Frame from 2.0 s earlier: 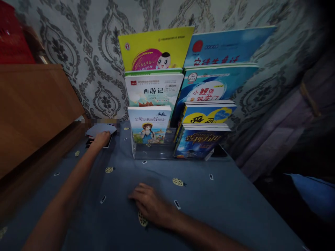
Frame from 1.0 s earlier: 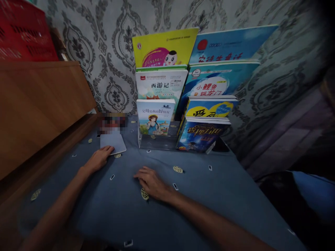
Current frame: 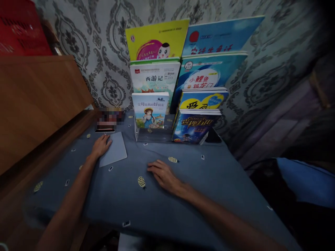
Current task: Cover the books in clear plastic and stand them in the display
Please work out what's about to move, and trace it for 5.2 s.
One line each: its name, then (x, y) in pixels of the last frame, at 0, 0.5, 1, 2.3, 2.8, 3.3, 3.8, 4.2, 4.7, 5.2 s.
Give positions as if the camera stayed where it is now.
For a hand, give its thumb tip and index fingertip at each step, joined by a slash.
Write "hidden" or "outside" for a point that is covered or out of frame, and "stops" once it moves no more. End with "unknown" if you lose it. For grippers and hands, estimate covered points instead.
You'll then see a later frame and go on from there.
grey-blue notebook: (113, 149) (117, 158) (132, 169) (170, 172) stops
left hand: (111, 140)/(110, 136) (115, 148)/(115, 142) (130, 157)/(131, 149) (124, 147)/(122, 142) (153, 162)/(156, 158) (161, 160)/(163, 159) (157, 154)/(160, 153) (158, 155)/(160, 154) (163, 157)/(165, 153) (178, 165)/(185, 163)
right hand: (152, 172)/(145, 172) (163, 166)/(156, 164) (165, 163)/(159, 158) (189, 154)/(187, 149) (175, 163)/(170, 155) (177, 161)/(172, 153) (163, 161)/(156, 150) (172, 159)/(169, 149) (181, 158)/(175, 149) (184, 156)/(176, 149)

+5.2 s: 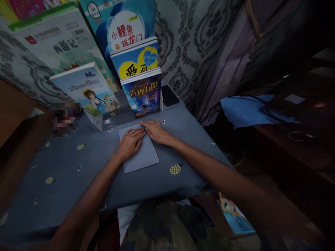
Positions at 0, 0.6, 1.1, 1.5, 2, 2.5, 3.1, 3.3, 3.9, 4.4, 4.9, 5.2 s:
left hand: (141, 138)/(148, 134) (150, 158)/(159, 156) (154, 165)/(160, 161) (150, 156)/(156, 152) (141, 147)/(148, 144) (129, 138)/(135, 133) (129, 138)/(134, 134) (129, 138)/(134, 134) (127, 137)/(128, 130) (128, 132)/(128, 126) (142, 128)/(144, 121) (144, 131)/(148, 126)
right hand: (147, 128)/(139, 124) (145, 130)/(139, 125) (145, 131)/(139, 126) (145, 131)/(139, 127) (144, 131)/(139, 127) (142, 146)/(136, 139) (132, 176)/(126, 162) (140, 174)/(133, 160) (148, 170)/(141, 155) stops

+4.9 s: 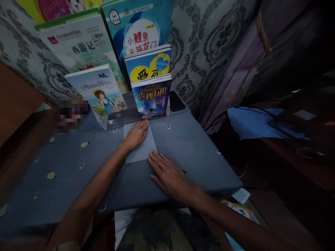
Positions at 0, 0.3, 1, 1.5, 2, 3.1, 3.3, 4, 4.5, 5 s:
grey-blue notebook: (139, 141) (139, 141) (139, 141) (139, 141) (139, 141) (144, 174) (145, 182) (134, 144) (136, 151) (136, 150)
left hand: (146, 131)/(149, 124) (148, 134)/(153, 129) (150, 155)/(160, 149) (138, 169)/(144, 154) (128, 142)/(128, 130) (130, 186)/(134, 163) (130, 197)/(134, 170) (120, 151)/(120, 153) (120, 150)/(119, 148) (123, 145)/(125, 139)
right hand: (151, 174)/(146, 159) (151, 174)/(146, 159) (155, 169)/(148, 163) (156, 169)/(149, 165) (156, 168)/(148, 164) (165, 206)/(154, 201) (165, 209)/(151, 205) (143, 124)/(148, 130) (139, 127)/(143, 131) (134, 136)/(130, 129)

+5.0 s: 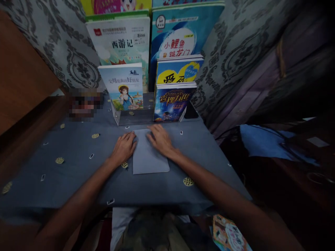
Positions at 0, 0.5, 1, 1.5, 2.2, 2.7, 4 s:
left hand: (135, 142)/(137, 137) (135, 142)/(137, 136) (138, 142)/(144, 135) (153, 154)/(166, 155) (148, 167)/(168, 171) (132, 173)/(149, 173) (128, 177)/(140, 173)
right hand: (148, 135)/(144, 128) (143, 143)/(140, 129) (159, 132)/(154, 124) (158, 135)/(153, 126) (155, 139)/(152, 128) (155, 140)/(151, 129) (138, 138)/(133, 132)

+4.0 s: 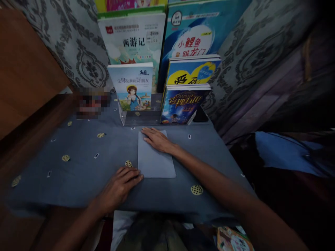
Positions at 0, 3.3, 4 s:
left hand: (132, 181)/(146, 177) (145, 133)/(149, 137) (140, 129)/(139, 126)
right hand: (144, 140)/(139, 133) (168, 148)/(161, 154) (169, 141)/(162, 141)

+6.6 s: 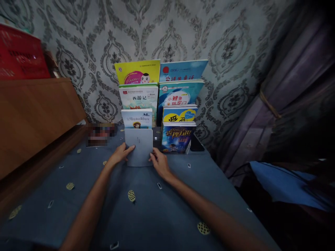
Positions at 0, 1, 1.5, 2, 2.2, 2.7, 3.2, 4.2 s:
grey-blue notebook: (139, 147) (137, 128) (135, 116) (135, 113) (136, 115) (137, 122) (138, 127) (139, 130)
left hand: (136, 147)/(134, 143) (132, 127)/(126, 125) (130, 116)/(124, 116) (130, 114)/(124, 115) (131, 115)/(124, 115) (131, 120)/(125, 120) (132, 122)/(126, 120) (130, 126)/(127, 123)
right hand: (151, 154)/(148, 152) (147, 134)/(146, 133) (147, 124)/(145, 119) (149, 123)/(146, 115) (149, 124)/(146, 117) (150, 129)/(148, 123) (149, 134)/(149, 126) (147, 134)/(151, 123)

